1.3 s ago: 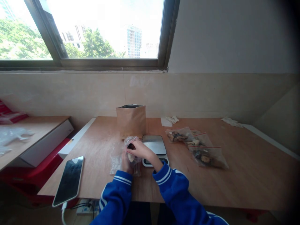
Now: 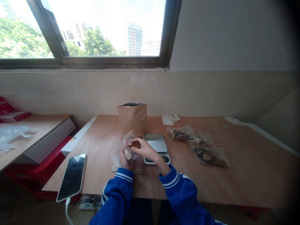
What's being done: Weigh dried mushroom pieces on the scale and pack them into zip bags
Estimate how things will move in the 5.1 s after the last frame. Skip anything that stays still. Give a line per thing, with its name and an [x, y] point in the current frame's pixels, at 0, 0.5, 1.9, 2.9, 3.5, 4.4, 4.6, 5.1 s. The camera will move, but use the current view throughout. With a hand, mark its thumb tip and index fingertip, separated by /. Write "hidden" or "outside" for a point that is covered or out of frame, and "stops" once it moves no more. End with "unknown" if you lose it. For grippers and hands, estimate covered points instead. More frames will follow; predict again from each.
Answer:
handful of dried mushroom pieces: [135, 144] [138, 132] [133, 105] [128, 112] hidden hidden hidden hidden
dried mushroom slices with pale stem: [127, 154] [128, 153] [129, 153] [129, 153] [131, 151] [133, 149] [134, 151] [134, 142]
right hand: [132, 149]/[130, 143] [136, 134]/[133, 129] [130, 106]/[130, 102] [132, 112]/[126, 112] [128, 148]/[129, 151] [133, 155]/[134, 155] [133, 156]/[133, 155] [133, 148]/[130, 144]

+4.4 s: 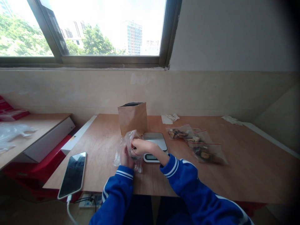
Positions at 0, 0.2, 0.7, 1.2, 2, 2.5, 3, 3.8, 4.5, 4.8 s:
clear zip bag with red seal: [133, 146] [134, 145] [134, 145] [134, 143] [133, 143] [133, 145] [133, 146] [135, 143] [153, 141] [155, 143]
dried mushroom slices with pale stem: [134, 148] [134, 149] [134, 140] [134, 95] hidden hidden hidden hidden hidden hidden
left hand: [128, 144]/[133, 141] [130, 144]/[134, 142] [129, 144]/[134, 141] [129, 144]/[134, 141] [130, 145]/[133, 143] [129, 145]/[134, 143] [129, 144]/[133, 143] [130, 145]/[133, 142] [139, 142]/[140, 141] [136, 143]/[137, 141]
right hand: [133, 153]/[134, 153] [134, 154]/[133, 154] [134, 146]/[130, 142] [135, 98]/[134, 91] [135, 106]/[131, 105] [121, 148]/[123, 146] [133, 149]/[132, 148] [138, 106]/[135, 105] [155, 132]/[153, 134] [152, 148]/[152, 141]

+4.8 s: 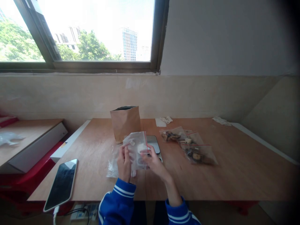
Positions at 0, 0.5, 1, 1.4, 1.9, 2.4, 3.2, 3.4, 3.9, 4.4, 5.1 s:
clear zip bag with red seal: [136, 149] [124, 152] [124, 158] [110, 161] stops
clear zip bag with red seal: [199, 154] [199, 154] [200, 154] [192, 153] [159, 171] [148, 165] [146, 167] [150, 162] [150, 163] [132, 155] [128, 154]
handful of dark dried mushroom pieces: hidden hidden hidden hidden [159, 171] [155, 167] [150, 162] [148, 161] [144, 159] [129, 153] [128, 150]
left hand: [128, 148]/[129, 146] [118, 146]/[119, 143] [120, 151]/[120, 145] [123, 161]/[124, 156] [149, 166]/[151, 161] [143, 156]/[143, 162] [144, 159]/[142, 168] [136, 158]/[133, 168] [135, 157]/[142, 149] [120, 149]/[130, 147] [121, 153]/[124, 148]
right hand: [144, 153]/[144, 146] [165, 153]/[164, 149] [189, 162]/[188, 159] [193, 154]/[195, 149] [173, 153]/[171, 144] [147, 161]/[147, 166] [147, 159]/[149, 169] [162, 153]/[165, 163] [163, 153]/[157, 163] [140, 155]/[135, 151] [123, 149]/[125, 152]

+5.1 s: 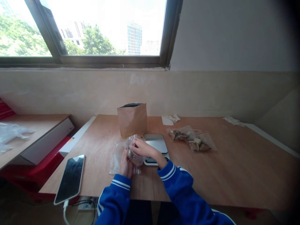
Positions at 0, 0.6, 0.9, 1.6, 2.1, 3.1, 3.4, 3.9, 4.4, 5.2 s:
clear zip bag with red seal: [135, 152] [134, 151] [134, 151] [130, 149] stops
handful of dark dried mushroom pieces: [135, 148] [137, 148] [138, 148] [139, 142] [135, 142] [133, 104] [135, 104] hidden hidden hidden
tan dried mushroom piece: hidden hidden hidden hidden hidden hidden [133, 148] [133, 148] [132, 146] [129, 106]
left hand: [128, 150]/[131, 146] [130, 152]/[128, 146] [129, 151]/[129, 146] [128, 156]/[127, 150] [130, 157]/[124, 146] unknown

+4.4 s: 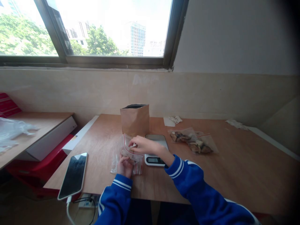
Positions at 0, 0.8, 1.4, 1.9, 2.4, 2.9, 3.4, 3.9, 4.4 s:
clear zip bag with red seal: [130, 149] [130, 149] [130, 147] [131, 148] [132, 146] [132, 145] [131, 151] [134, 148] [139, 149]
tan dried mushroom piece: [134, 146] [132, 106] hidden hidden hidden hidden hidden hidden hidden
small dried mushroom piece: hidden hidden hidden [137, 145] [137, 143] [137, 104] hidden hidden hidden
right hand: [134, 149]/[132, 149] [134, 107]/[133, 107] [138, 141]/[134, 144] [133, 152]/[132, 152] [136, 150]/[136, 146] [141, 103]/[140, 103] [138, 105]/[135, 107] [140, 131]/[140, 136] [151, 128]/[147, 131]

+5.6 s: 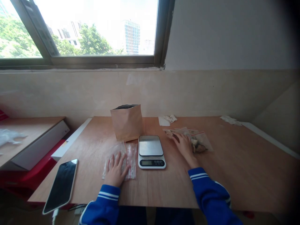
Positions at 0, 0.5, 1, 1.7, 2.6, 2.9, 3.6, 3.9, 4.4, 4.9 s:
clear zip bag of dried mushrooms: [176, 134] [158, 157] [138, 160] [148, 157] [131, 147] [127, 148] [126, 148] stops
left hand: [127, 165]/[126, 154] [138, 163]/[139, 154] [137, 157]/[140, 162] [129, 153]/[126, 163] [124, 144]/[134, 141] [125, 147]/[128, 143] unknown
right hand: [174, 137]/[173, 133] [167, 143]/[160, 143] [138, 161]/[142, 167] [162, 150]/[166, 161] [135, 141]/[130, 142] [123, 147]/[126, 140] [125, 149]/[125, 140] [127, 148]/[128, 144] [126, 148]/[126, 140] [129, 146]/[129, 145]

